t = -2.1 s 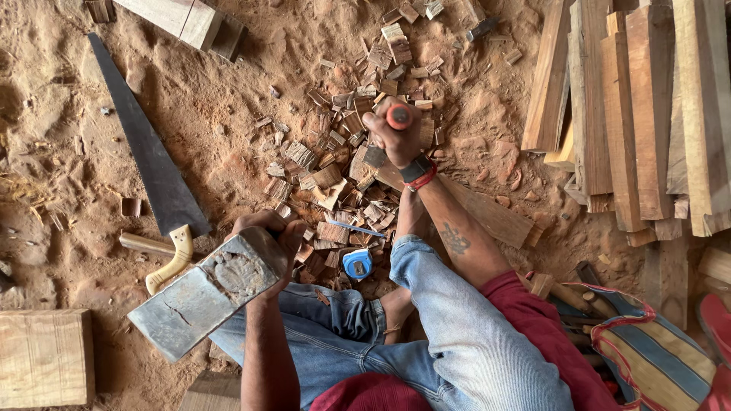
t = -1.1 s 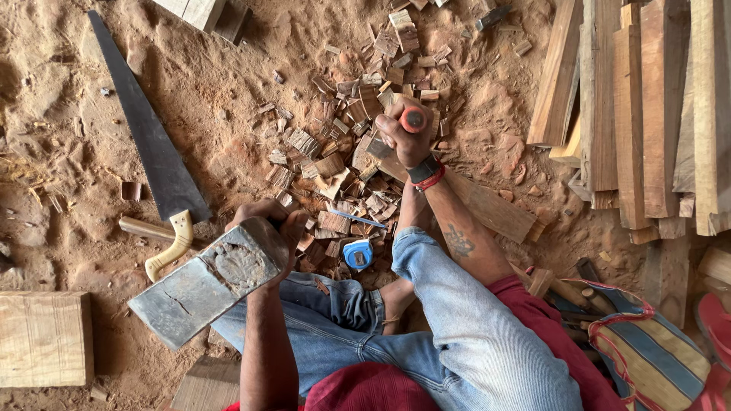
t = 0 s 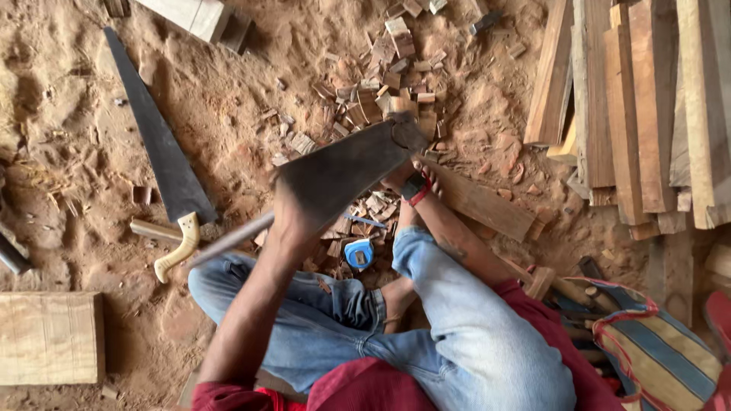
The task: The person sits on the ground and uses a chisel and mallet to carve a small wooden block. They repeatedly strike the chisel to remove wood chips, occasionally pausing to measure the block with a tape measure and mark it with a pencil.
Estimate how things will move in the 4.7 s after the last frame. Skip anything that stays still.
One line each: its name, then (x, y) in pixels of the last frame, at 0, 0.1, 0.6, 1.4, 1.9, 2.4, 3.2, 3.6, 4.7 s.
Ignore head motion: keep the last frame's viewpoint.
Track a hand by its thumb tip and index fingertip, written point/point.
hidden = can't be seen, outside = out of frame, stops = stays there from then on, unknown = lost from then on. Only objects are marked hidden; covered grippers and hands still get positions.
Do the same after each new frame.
metal adze with long dark handle: (326, 188) (344, 171) (278, 187) (243, 272) (239, 292) (229, 294) (207, 297) (230, 296) (247, 196)
chisel with orange handle: hidden hidden (435, 111) (454, 157) (439, 153) (435, 122) (398, 100) (399, 99) hidden
dark weathered wooden strip: (468, 199) (468, 199) (468, 199) (468, 199) (455, 180) (471, 188) stops
left hand: (327, 177)/(324, 173) (329, 177)/(327, 177) (322, 195)/(316, 183) (304, 203)/(289, 193) (301, 210)/(278, 210) (286, 216)/(264, 220) (258, 239)/(247, 250) (278, 237)/(260, 245) (333, 222)/(325, 205)
right hand: (369, 146)/(363, 137) (372, 141)/(361, 132) (437, 94)/(439, 105) (399, 182)/(412, 137) (412, 173)/(412, 160) (409, 129)/(424, 132) (367, 98)/(384, 97) (369, 97)/(384, 97) (358, 169)/(367, 163)

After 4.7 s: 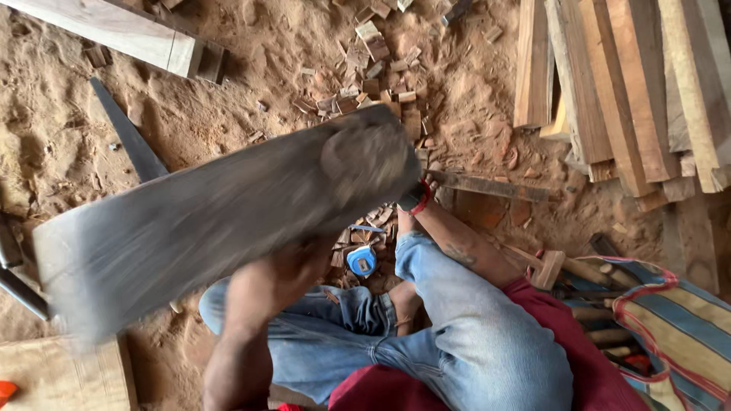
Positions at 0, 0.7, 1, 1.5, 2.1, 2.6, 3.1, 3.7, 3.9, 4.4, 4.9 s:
metal adze with long dark handle: (234, 223) (325, 192) (302, 206) (262, 218) (208, 290) (197, 332) (203, 169) (234, 168) (244, 180) (262, 173) (277, 229)
chisel with orange handle: hidden hidden hidden hidden (377, 97) (303, 122) (276, 139) (276, 141) (286, 144) (289, 137) (362, 83)
left hand: (323, 236)/(313, 220) (326, 204)/(319, 187) (333, 224)/(326, 207) (311, 219)/(304, 212) (285, 209)/(263, 220) (256, 238)/(242, 241) (238, 172)/(216, 168) (257, 188)/(231, 171) (264, 214)/(246, 205) (281, 198)/(259, 188) (294, 253)/(278, 246)
right hand: (349, 176)/(358, 169) (363, 182)/(363, 169) (361, 186)/(358, 172) (345, 126)/(351, 123) (348, 103)/(364, 101) (279, 136)/(289, 115) (267, 149)/(263, 129) (281, 153)/(268, 137) (292, 157)/(285, 142) (292, 142)/(286, 137) (347, 84)/(357, 90)

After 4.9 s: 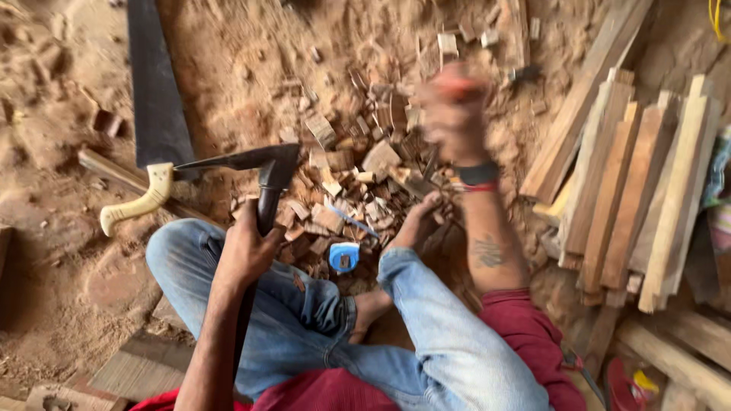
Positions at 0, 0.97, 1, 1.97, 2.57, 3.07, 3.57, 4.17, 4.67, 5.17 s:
metal adze with long dark handle: (271, 192) (393, 205) (405, 200) (268, 205) (276, 206) (289, 194) (288, 202) (288, 201) (283, 197) (283, 197)
chisel with orange handle: (451, 100) hidden hidden (445, 179) (457, 175) stops
dark weathered wooden strip: (428, 192) (428, 192) (428, 192) (428, 192) (452, 225) hidden hidden (710, 190) stops
left hand: (280, 225)/(263, 209) (379, 244)/(371, 221) (378, 232)/(376, 208) (264, 239)/(256, 235) (279, 225)/(269, 217) (296, 217)/(287, 193) (300, 216)/(288, 187) (301, 203)/(279, 185) (272, 32)/(255, 35) outside
right hand: (433, 93)/(436, 102) (420, 157)/(422, 168) (421, 156)/(422, 167) (420, 153)/(418, 150) (451, 233)/(463, 222) (677, 211)/(710, 215) unknown

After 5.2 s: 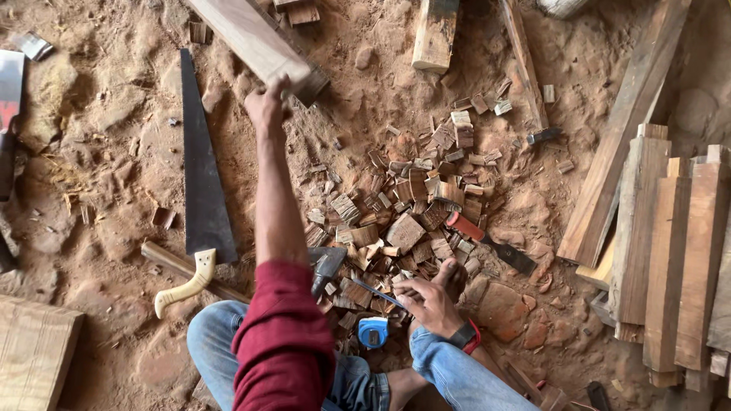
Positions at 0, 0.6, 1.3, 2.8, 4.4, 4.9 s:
metal adze with long dark handle: (322, 274) (322, 274) (322, 274) (316, 281) (203, 368) (402, 265)
chisel with orange handle: (489, 241) (489, 241) (489, 241) (528, 228) (459, 239) (448, 240)
pale wooden strip: (249, 37) (315, 114) (603, 205) (497, 296) stops
left hand: (289, 70)/(287, 79) (349, 206)/(324, 186) (412, 276)/(414, 248) (316, 291)/(314, 292) (348, 400)/(327, 356) (394, 292)/(387, 260)
right hand: (401, 295)/(398, 289) (431, 259)/(424, 246) (579, 247)/(591, 238) (502, 222)/(509, 219) (423, 221)/(432, 227) (407, 233)/(417, 229)

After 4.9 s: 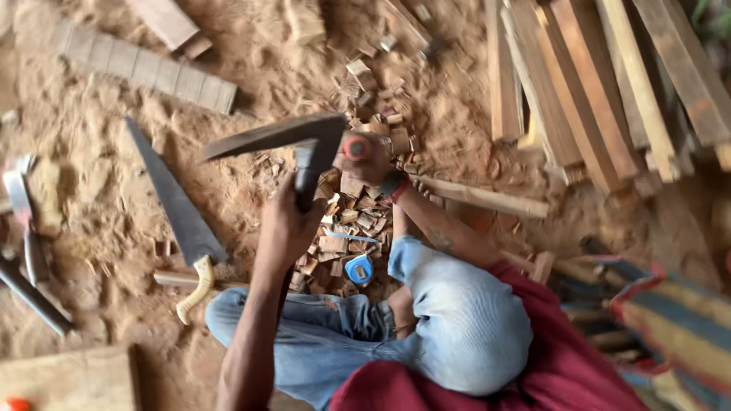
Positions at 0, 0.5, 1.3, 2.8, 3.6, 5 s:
metal adze with long dark handle: (306, 171) (279, 162) (314, 179) (185, 245) (184, 239) (90, 214)
chisel with orange handle: (356, 150) (348, 154) hidden (378, 125) (375, 129) (352, 159)
left hand: (319, 199)/(305, 178) (255, 180)/(252, 170) (323, 201)/(312, 195) (252, 205)/(244, 214) (251, 200)/(245, 213) (154, 264)/(148, 239)
right hand: (333, 163)/(340, 158) (326, 167)/(331, 158) (339, 171)/(337, 160) (356, 117)/(365, 124) (352, 122)/(362, 129) (331, 170)/(343, 168)

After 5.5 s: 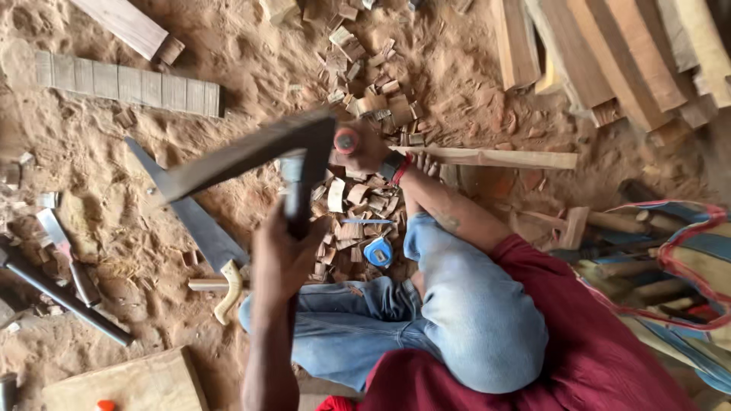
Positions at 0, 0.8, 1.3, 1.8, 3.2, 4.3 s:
metal adze with long dark handle: (299, 177) (250, 161) (324, 163) (207, 242) (197, 308) (196, 317)
chisel with orange handle: (346, 143) (349, 142) (360, 143) (351, 174) (360, 106) (366, 105)
left hand: (319, 220)/(302, 208) (299, 222)/(285, 223) (320, 203)/(310, 194) (266, 198)/(263, 215) (237, 247)/(231, 259) (228, 263)/(222, 268)
right hand: (331, 152)/(336, 144) (337, 161)/(343, 151) (337, 154)/(339, 147) (339, 197)/(342, 191) (346, 112)/(355, 95) (345, 105)/(356, 109)

